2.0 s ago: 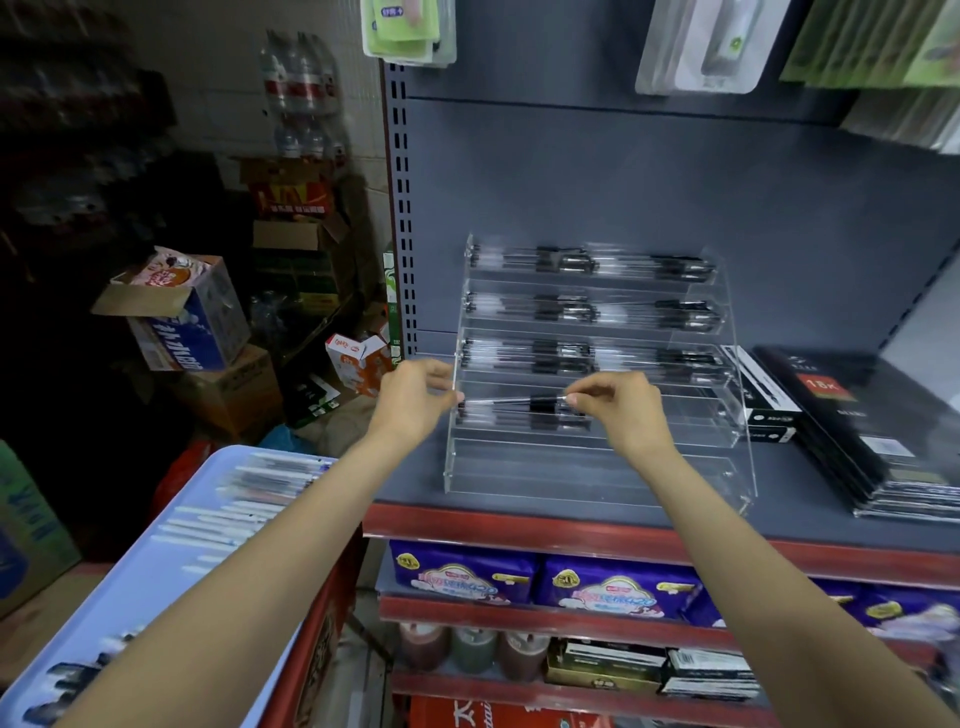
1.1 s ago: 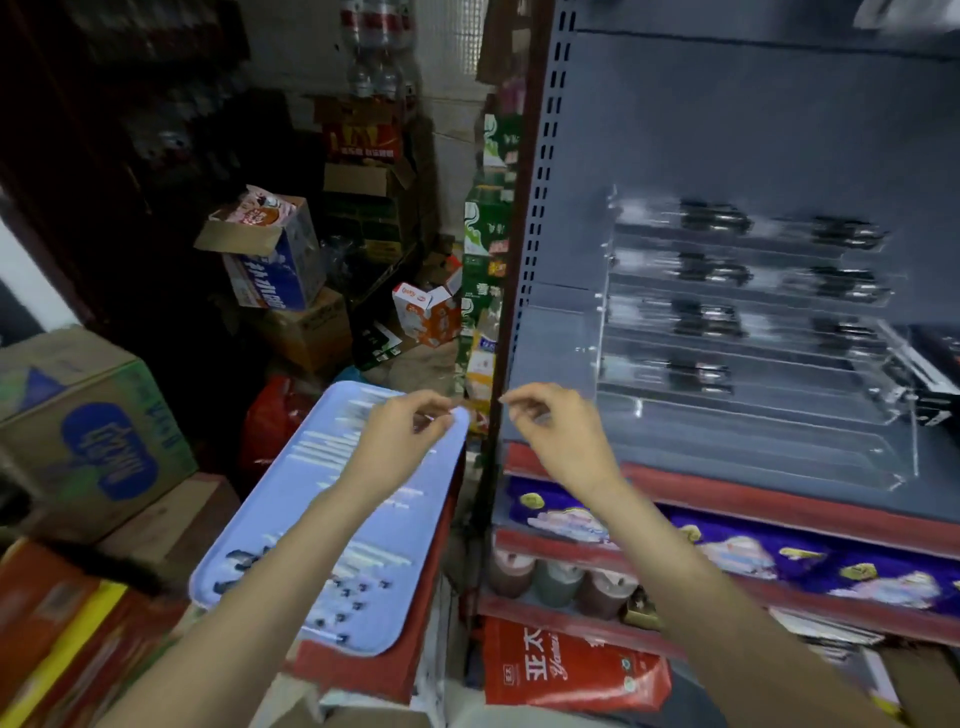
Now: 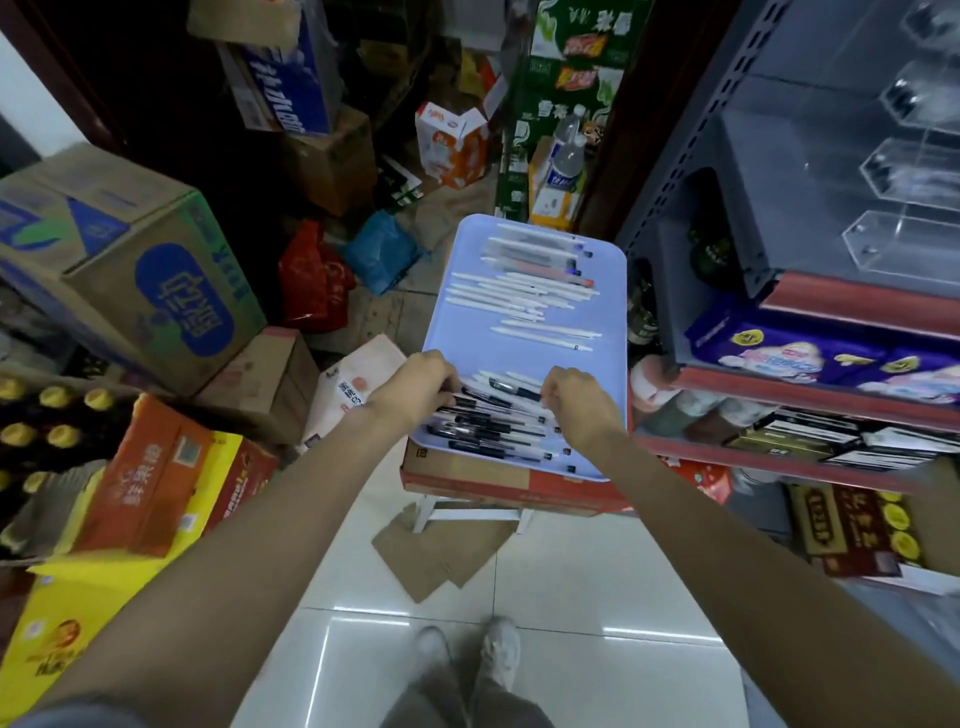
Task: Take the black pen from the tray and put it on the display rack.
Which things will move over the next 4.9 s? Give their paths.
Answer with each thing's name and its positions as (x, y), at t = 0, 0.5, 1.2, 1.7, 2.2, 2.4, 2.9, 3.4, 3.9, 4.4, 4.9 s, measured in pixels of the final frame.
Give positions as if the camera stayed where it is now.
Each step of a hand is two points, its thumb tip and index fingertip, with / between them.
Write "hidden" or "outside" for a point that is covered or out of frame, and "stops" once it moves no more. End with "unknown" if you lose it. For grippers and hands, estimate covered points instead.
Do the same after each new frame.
black gel pen: (518, 390) (572, 315) outside outside outside outside hidden hidden hidden hidden hidden
black gel pen: (474, 402) (501, 314) (916, 191) outside outside (959, 155) outside outside outside hidden hidden
left hand: (449, 392)/(454, 385) (488, 311)/(491, 306) (950, 202)/(926, 194) outside outside outside outside outside outside/(948, 164) (902, 179)/(901, 171) (457, 366)/(466, 359)
right hand: (564, 399)/(551, 396) (571, 340)/(567, 331) outside outside outside outside outside outside outside outside/(945, 165) (560, 382)/(544, 366)

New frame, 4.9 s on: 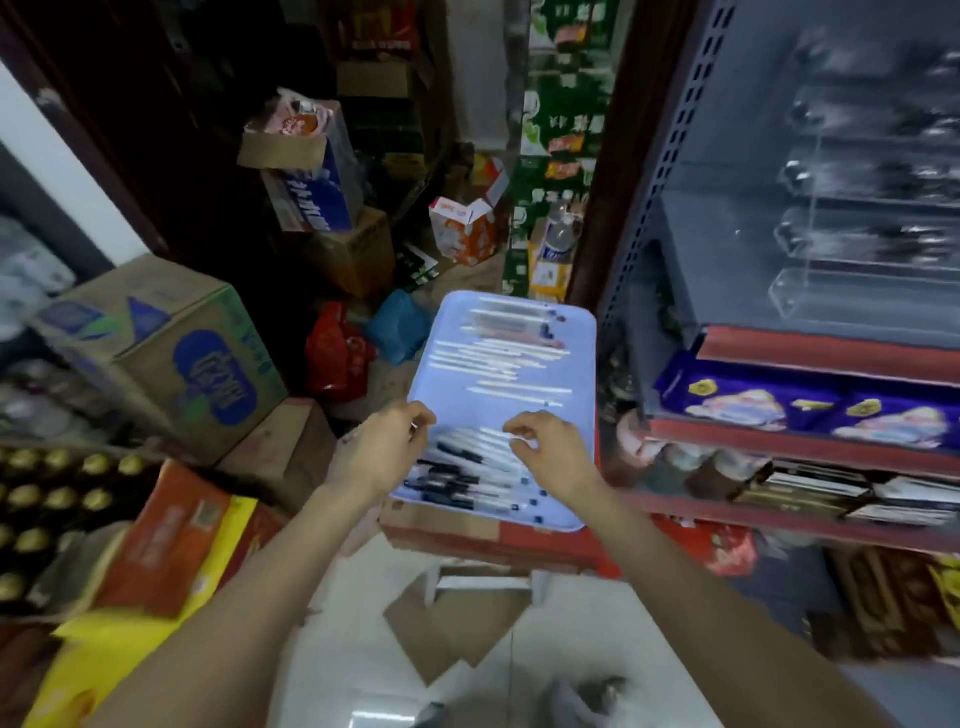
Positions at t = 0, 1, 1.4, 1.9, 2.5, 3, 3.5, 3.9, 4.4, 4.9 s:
black gel pen: (473, 458) (466, 457) (513, 358) (910, 258) outside outside outside hidden hidden hidden
black gel pen: hidden (449, 486) (512, 373) (913, 258) outside outside outside outside outside hidden
left hand: (420, 426)/(431, 419) (435, 454)/(433, 460) (519, 361)/(529, 374) (941, 271)/(899, 287) outside outside outside outside outside (936, 246)/(936, 232)
right hand: (513, 437)/(502, 423) (499, 467)/(500, 459) (530, 404)/(533, 397) outside/(954, 247) outside outside outside outside outside outside/(956, 234)

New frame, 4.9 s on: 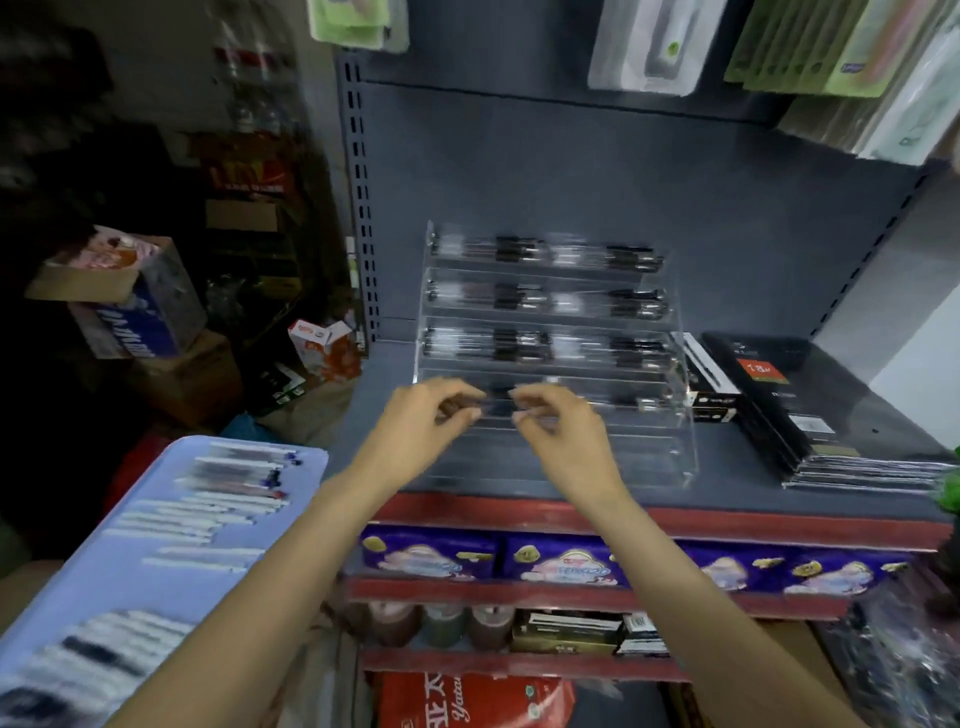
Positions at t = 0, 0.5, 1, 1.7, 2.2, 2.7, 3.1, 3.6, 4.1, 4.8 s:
black gel pen: (102, 656) (102, 656) (95, 659) (101, 624) (200, 486) (571, 382) (610, 397) (604, 400) hidden hidden
black gel pen: hidden hidden (38, 710) outside (189, 485) (550, 384) (536, 340) (556, 358) (624, 401) (627, 405)
left hand: (478, 412)/(487, 397) (36, 597)/(66, 583) outside/(24, 691) outside (201, 472)/(205, 482) (554, 397)/(544, 408) (549, 343)/(553, 341) (558, 360)/(575, 342) (612, 395)/(615, 391) (612, 405)/(613, 409)
right hand: (516, 415)/(507, 397) (160, 601)/(162, 588) (125, 678)/(146, 659) (114, 662)/(135, 654) (205, 528)/(196, 525) (597, 385)/(594, 361) (657, 392)/(653, 386) (658, 393)/(646, 391) (684, 411)/(681, 374) (686, 416)/(680, 380)

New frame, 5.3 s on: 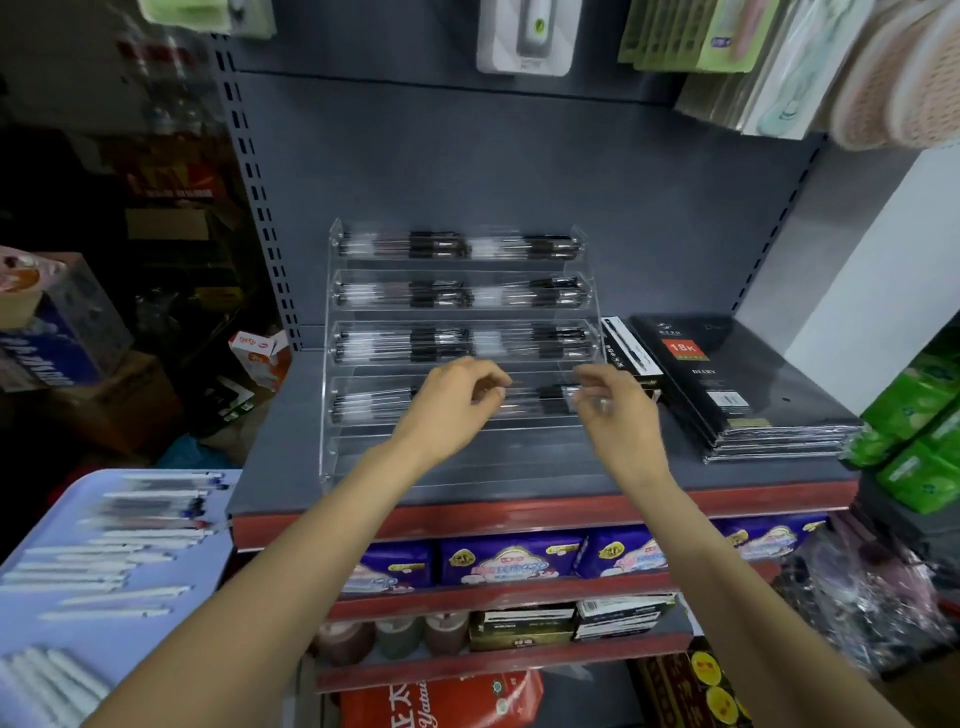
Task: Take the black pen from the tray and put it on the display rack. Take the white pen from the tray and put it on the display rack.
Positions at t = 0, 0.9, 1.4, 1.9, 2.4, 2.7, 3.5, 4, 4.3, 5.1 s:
black gel pen: hidden outside outside outside (55, 595) (328, 428) (416, 385) (407, 390) hidden hidden
black gel pen: hidden outside outside outside (43, 530) (318, 437) (371, 351) (376, 365) (392, 371) (396, 393)
left hand: (499, 385)/(512, 381) outside outside outside (84, 542)/(20, 603) (320, 453)/(317, 469) (372, 353)/(385, 336) (379, 367)/(389, 357) (406, 368)/(412, 359) (330, 390)/(317, 373)
right hand: (578, 394)/(574, 367) outside outside outside (88, 611)/(102, 606) (351, 421)/(356, 381) (466, 380)/(460, 375) (449, 377)/(441, 371) (433, 369)/(426, 361) (448, 384)/(443, 378)

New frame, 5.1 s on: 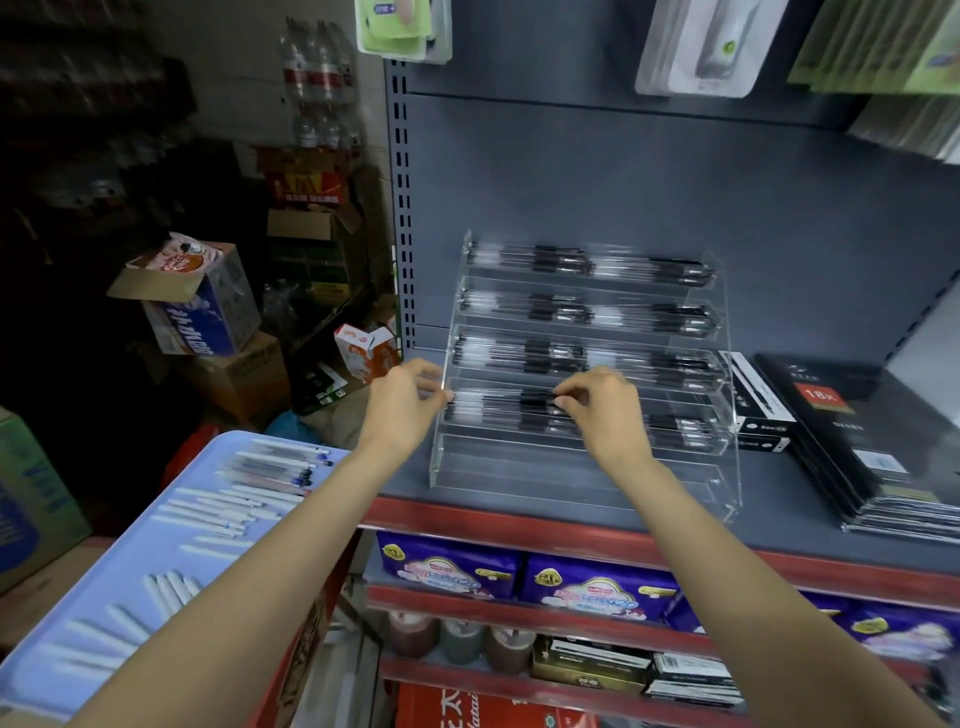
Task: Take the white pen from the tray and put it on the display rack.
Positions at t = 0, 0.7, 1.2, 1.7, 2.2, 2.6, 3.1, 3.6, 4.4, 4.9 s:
frosted white pen with blue tip: hidden hidden hidden hidden (257, 480) (222, 436) (232, 376) (485, 369) (509, 403) hidden
frosted white pen with red ink: (277, 481) (277, 481) (277, 481) (262, 486) (264, 485) (237, 440) (232, 378) (411, 325) (472, 365) (534, 387)
frosted white pen with dark tip: hidden hidden hidden hidden (258, 475) (233, 434) (220, 387) (411, 318) (468, 361) (488, 357)
left hand: (451, 388)/(439, 370) (214, 459)/(229, 457) (206, 484)/(240, 460) (222, 475)/(228, 472) (214, 483)/(222, 479) (208, 438)/(212, 438) (248, 369)/(231, 388) (412, 325)/(420, 329) (461, 376)/(458, 389) (491, 361)/(501, 343)
right hand: (560, 397)/(555, 391) (236, 442)/(238, 429) (278, 483)/(288, 472) (290, 491)/(294, 488) (282, 493)/(286, 492) (241, 469)/(249, 485) (255, 348)/(274, 325) (537, 369)/(538, 362) (556, 400)/(552, 398) (585, 390)/(582, 379)

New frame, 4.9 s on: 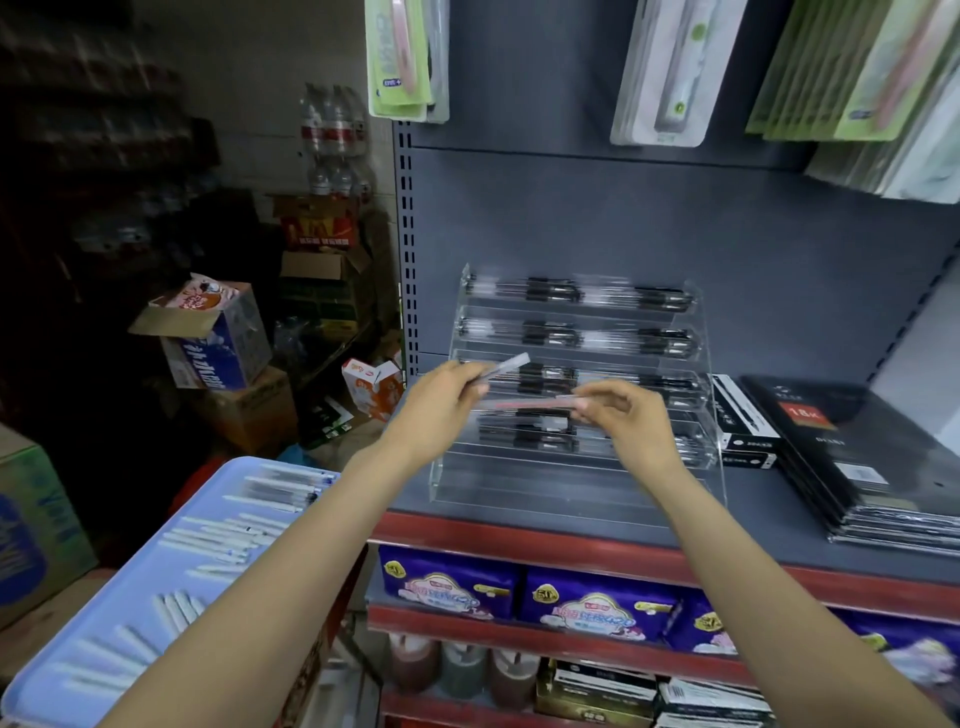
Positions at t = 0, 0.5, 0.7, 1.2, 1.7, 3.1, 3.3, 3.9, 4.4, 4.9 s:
frosted white pen with red ink: (528, 404) (518, 420) (511, 424) (502, 425) (492, 426) (492, 426) hidden hidden hidden hidden
frosted white pen with dark tip: (485, 375) (489, 385) (492, 384) (566, 399) (656, 426) hidden hidden hidden hidden hidden
bunch of frosted white pens: hidden hidden hidden (273, 492) (273, 492) (273, 492) (273, 492) (274, 495) (265, 497) (236, 443)
left hand: (487, 378)/(497, 362) (476, 386)/(489, 368) (481, 385)/(488, 377) (550, 396)/(554, 393) (611, 411)/(617, 413) (198, 454)/(216, 448) (207, 482)/(232, 473) (223, 496)/(230, 495) (230, 503)/(239, 496) (239, 440)/(250, 445)
right hand: (576, 406)/(572, 395) (561, 416)/(558, 411) (553, 418)/(549, 418) (591, 395)/(583, 384) (707, 434)/(720, 401) (259, 452)/(262, 445) (285, 488)/(292, 482) (307, 509)/(303, 509) (296, 503)/(286, 502) (240, 480)/(242, 484)

